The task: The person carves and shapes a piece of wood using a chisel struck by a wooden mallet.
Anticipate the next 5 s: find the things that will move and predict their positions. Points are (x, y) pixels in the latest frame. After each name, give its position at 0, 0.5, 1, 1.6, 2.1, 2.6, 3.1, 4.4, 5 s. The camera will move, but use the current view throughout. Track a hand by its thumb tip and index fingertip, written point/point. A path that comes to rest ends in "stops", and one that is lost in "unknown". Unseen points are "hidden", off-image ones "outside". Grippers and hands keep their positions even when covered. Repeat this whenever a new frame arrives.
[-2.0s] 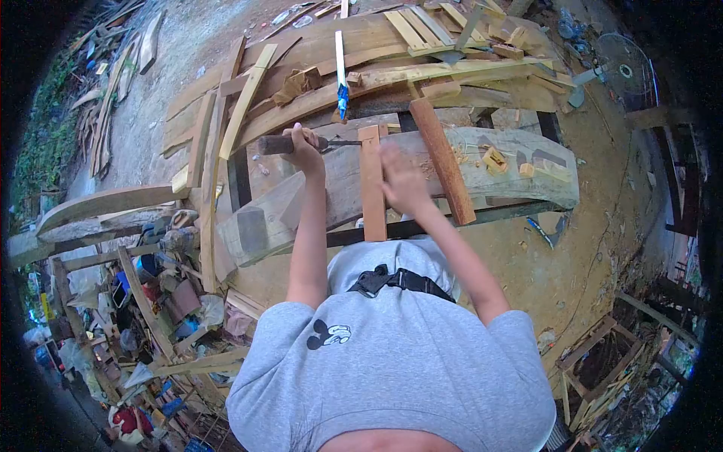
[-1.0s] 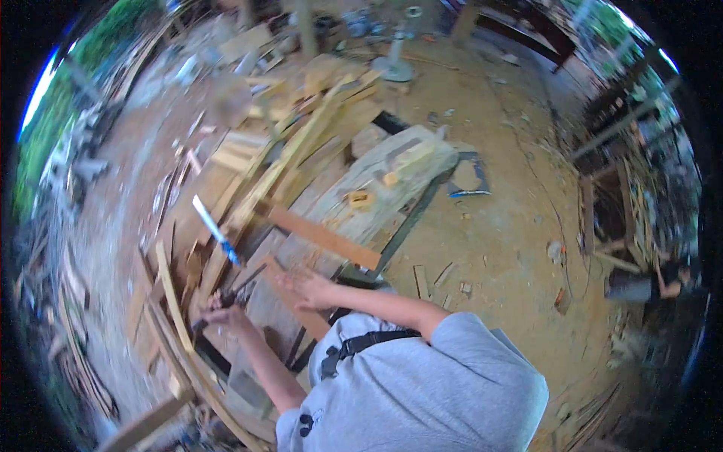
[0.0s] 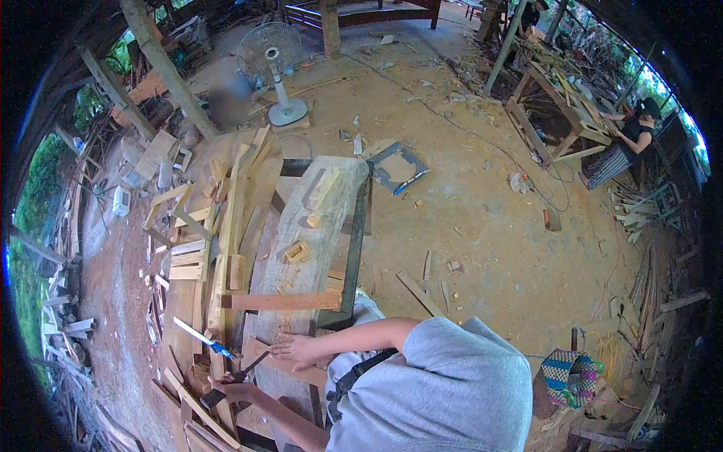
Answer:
chisel with a wooden handle: (235, 379) (235, 374) (235, 370) (241, 370) (241, 371) (238, 377) (267, 370) (270, 351) (251, 360)
short flat wooden plank with a mortise: (287, 363) (287, 363) (287, 363) (287, 363) (289, 366) (286, 351) (316, 268) (366, 286) (309, 308)
right hand: (296, 373)/(273, 356) (296, 372)/(273, 356) (297, 372)/(274, 354) (319, 363)/(316, 356) (322, 365)/(321, 356) (318, 372)/(310, 365) (348, 309)/(341, 294) (330, 340)/(327, 314) (320, 350)/(317, 337)

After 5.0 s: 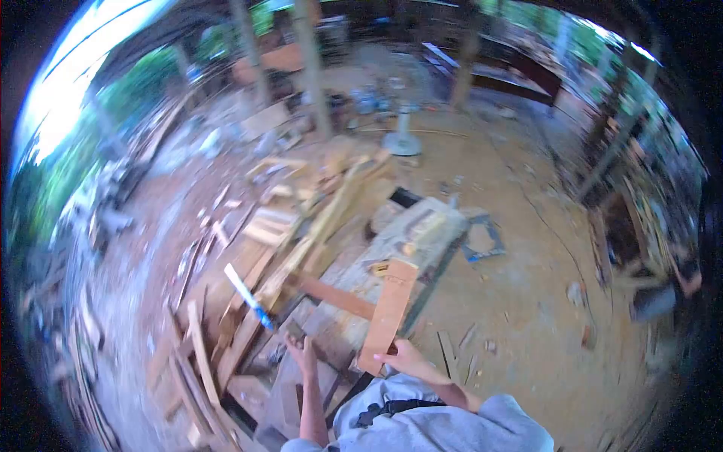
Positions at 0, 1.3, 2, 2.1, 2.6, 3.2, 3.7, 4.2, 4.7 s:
chisel with a wooden handle: (296, 338) (260, 350) (265, 337) (263, 338) (259, 345) (269, 343) stops
short flat wooden plank with a mortise: (387, 316) (319, 352) (322, 352) (323, 352) (324, 359) stops
left hand: (306, 334)/(287, 328) (245, 326)/(249, 334) (242, 320)/(246, 326) (239, 324)/(242, 329) (229, 334)/(239, 340) (244, 329)/(259, 337) (245, 328)/(259, 337) (248, 326)/(263, 336) (252, 328)/(267, 337)
right hand: (375, 356)/(376, 345) (349, 331)/(345, 306) (332, 379)/(314, 358) (330, 379)/(312, 361) (340, 386)/(320, 370) (339, 386)/(319, 370) unknown

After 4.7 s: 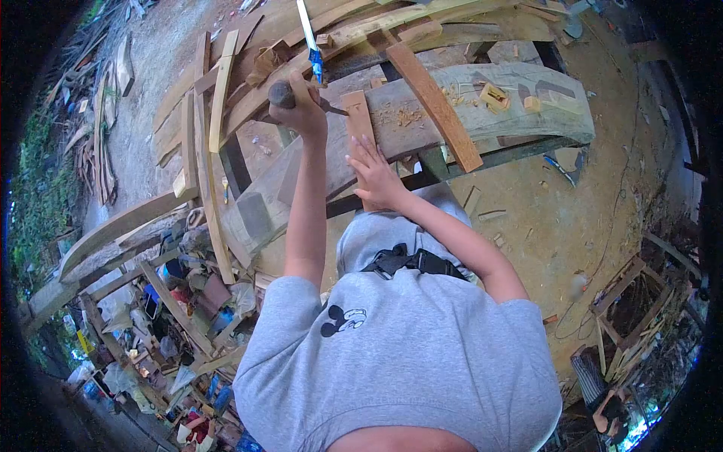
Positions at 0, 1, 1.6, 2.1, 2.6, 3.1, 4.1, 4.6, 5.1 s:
thick reddish wooden block mallet: (436, 106) (432, 100) outside outside outside outside (344, 43) outside (484, 7)
left hand: (290, 70)/(305, 90) (300, 70)/(307, 79) (297, 75)/(302, 88) (305, 69)/(307, 79) (306, 71)/(310, 80) (316, 68)/(319, 80) (315, 67)/(317, 84) (317, 65)/(320, 77) (308, 64)/(310, 74)

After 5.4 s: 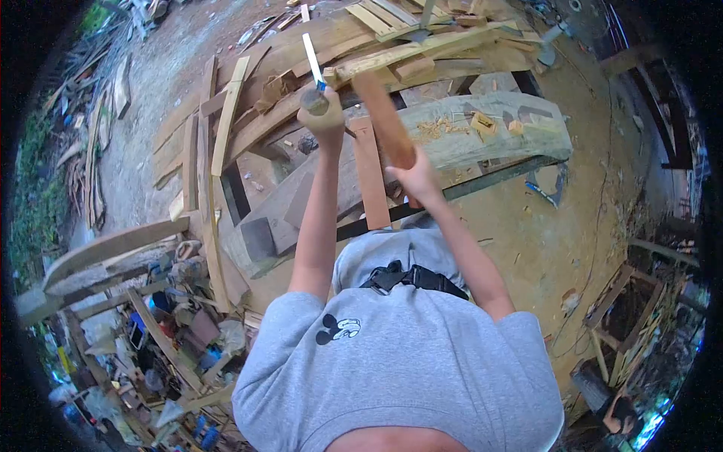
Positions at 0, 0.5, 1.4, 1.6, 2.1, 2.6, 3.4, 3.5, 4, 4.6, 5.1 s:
chisel with a wooden handle: (328, 115) (315, 120) (299, 145) (300, 142) (309, 136) (334, 122) (338, 120) (338, 119) (339, 115) (334, 115) (341, 113)
thick reddish wooden block mallet: (387, 130) (380, 139) (379, 140) (379, 140) (396, 144) (401, 145) (402, 145) (401, 145) (402, 145) (366, 63) (358, 50)
left hand: (324, 88)/(327, 97) (304, 96)/(305, 107) (257, 136)/(266, 145) (257, 133)/(266, 143) (280, 111)/(291, 127) (324, 95)/(331, 108) (329, 93)/(336, 105) (331, 92)/(335, 104) (335, 86)/(339, 96) (335, 87)/(336, 99) (344, 92)/(344, 98)
right hand: (390, 168)/(408, 148) (383, 175)/(407, 154) (383, 175)/(408, 151) (384, 175)/(408, 151) (395, 166)/(406, 157) (401, 166)/(409, 156) (401, 167)/(410, 157) (401, 167)/(409, 156) (403, 167)/(410, 158) (469, 85)/(442, 43) (462, 70)/(429, 26)

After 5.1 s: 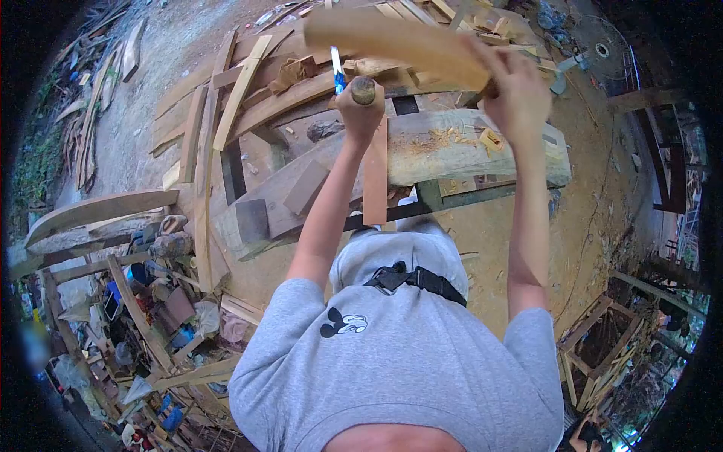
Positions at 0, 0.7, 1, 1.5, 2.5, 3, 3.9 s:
thick reddish wooden block mallet: (401, 47) (543, 48) (545, 53) (550, 59) (407, 46) (522, 40) (517, 63)
right hand: (493, 86)/(475, 41) (475, 69)/(512, 43) (502, 59)/(535, 42) (486, 67)/(521, 50) (501, 96)/(489, 50) (507, 80)/(532, 62) (473, 93)/(502, 77)

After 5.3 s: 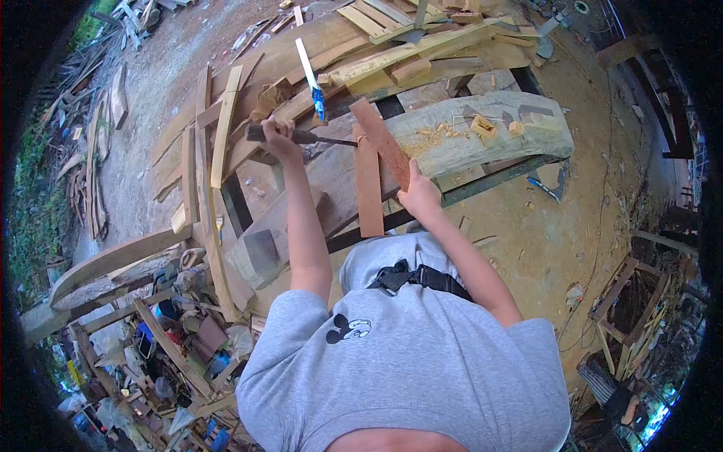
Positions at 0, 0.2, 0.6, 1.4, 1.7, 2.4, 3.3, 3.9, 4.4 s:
chisel with a wooden handle: (302, 137) (301, 147) (306, 155) (322, 130) (327, 129) (330, 129) (337, 125) (345, 123) (336, 125)
thick reddish wooden block mallet: (385, 147) (386, 147) (387, 147) (387, 147) (387, 147) (388, 148) (391, 133) (374, 31) (495, 2)
left hand: (272, 117)/(272, 130) (264, 133)/(267, 142) (266, 149)/(272, 155) (308, 102)/(319, 114) (317, 100)/(327, 111) (323, 100)/(334, 114) (335, 97)/(339, 111) (351, 105)/(349, 111) (336, 103)/(336, 112)
right hand: (402, 193)/(417, 161) (402, 193)/(417, 161) (403, 192)/(416, 162) (404, 193)/(417, 162) (404, 193)/(418, 160) (406, 192)/(418, 160) (422, 177)/(426, 145) (474, 65)/(457, 15) (431, 37)/outside

